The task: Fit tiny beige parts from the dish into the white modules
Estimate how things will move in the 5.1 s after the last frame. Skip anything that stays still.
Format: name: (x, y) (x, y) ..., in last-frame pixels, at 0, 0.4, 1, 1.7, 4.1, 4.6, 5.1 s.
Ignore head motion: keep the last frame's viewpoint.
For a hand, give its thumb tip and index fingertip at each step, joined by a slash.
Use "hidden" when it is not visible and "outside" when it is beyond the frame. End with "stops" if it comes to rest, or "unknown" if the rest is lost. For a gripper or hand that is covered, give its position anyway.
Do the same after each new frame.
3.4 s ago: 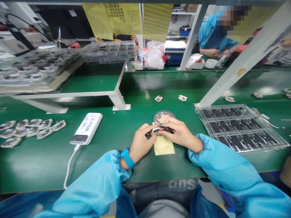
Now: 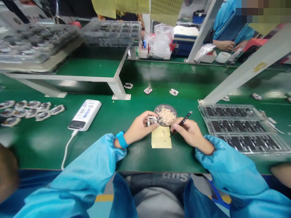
white module: (152, 121) (142, 117) hidden hidden (139, 115) stops
black tweezers: (183, 122) (172, 125) (184, 117) (184, 120) outside hidden hidden
round dish of beige parts: (165, 115) (165, 115) (178, 110) stops
yellow backing paper: (161, 137) (161, 137) (160, 130) (159, 124) hidden hidden hidden
left hand: (159, 125)/(158, 117) (151, 120)/(150, 115) (160, 125)/(158, 115) (152, 122)/(150, 128) (127, 151)/(130, 149) unknown
right hand: (173, 125)/(174, 130) (166, 129)/(166, 123) (180, 119)/(184, 120) (176, 120)/(176, 122) unknown

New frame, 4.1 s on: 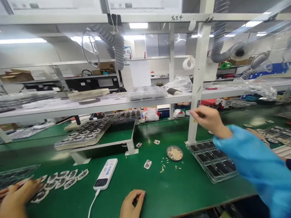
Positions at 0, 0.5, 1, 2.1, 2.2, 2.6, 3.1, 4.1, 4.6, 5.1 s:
black tweezers: (193, 113) (177, 90) (184, 87) (253, 100) (267, 103) (200, 185) (169, 157) (168, 159) (169, 159) (171, 158)
long black adhesive sheet with yellow backing: (173, 91) (172, 90) (176, 91) (213, 82) (217, 92) (180, 156) (162, 190) (170, 183) (173, 182) (174, 182)
right hand: (181, 100)/(181, 95) (175, 92)/(174, 92) (183, 83)/(181, 83) (239, 73)/(233, 76) (243, 93)/(238, 93) (197, 194)/(192, 191) (162, 161)/(162, 161) (164, 161)/(161, 158) (163, 161)/(161, 161) (164, 161)/(162, 159)

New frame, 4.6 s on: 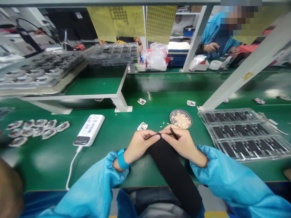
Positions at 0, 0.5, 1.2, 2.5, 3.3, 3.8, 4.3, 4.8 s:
long black adhesive sheet with yellow backing: (174, 171) (175, 170) (174, 170) (173, 175) (172, 174) (173, 175) (173, 174) (170, 177)
right hand: (163, 134)/(160, 134) (164, 134)/(162, 128) (161, 139)/(160, 133) (163, 135)/(163, 139) (164, 135)/(162, 138) (164, 134)/(162, 136) (167, 133)/(163, 131) (167, 135)/(161, 131)

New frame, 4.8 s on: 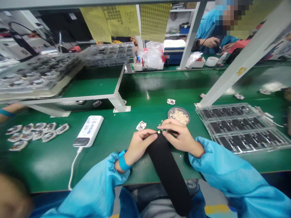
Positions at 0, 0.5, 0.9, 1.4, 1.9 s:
black tweezers: (172, 131) (171, 133) (171, 134) (206, 156) hidden
long black adhesive sheet with yellow backing: (169, 172) (167, 171) (164, 162) (159, 144) (157, 135)
thin black adhesive strip: hidden hidden (156, 130) (175, 139) hidden
left hand: (158, 135)/(159, 135) (156, 131)/(156, 132) (148, 124)/(148, 124) (139, 117)/(138, 115) (139, 116)/(137, 112)
right hand: (165, 132)/(158, 129) (164, 133)/(159, 131) (164, 134)/(159, 132) (195, 152)/(193, 150) unknown

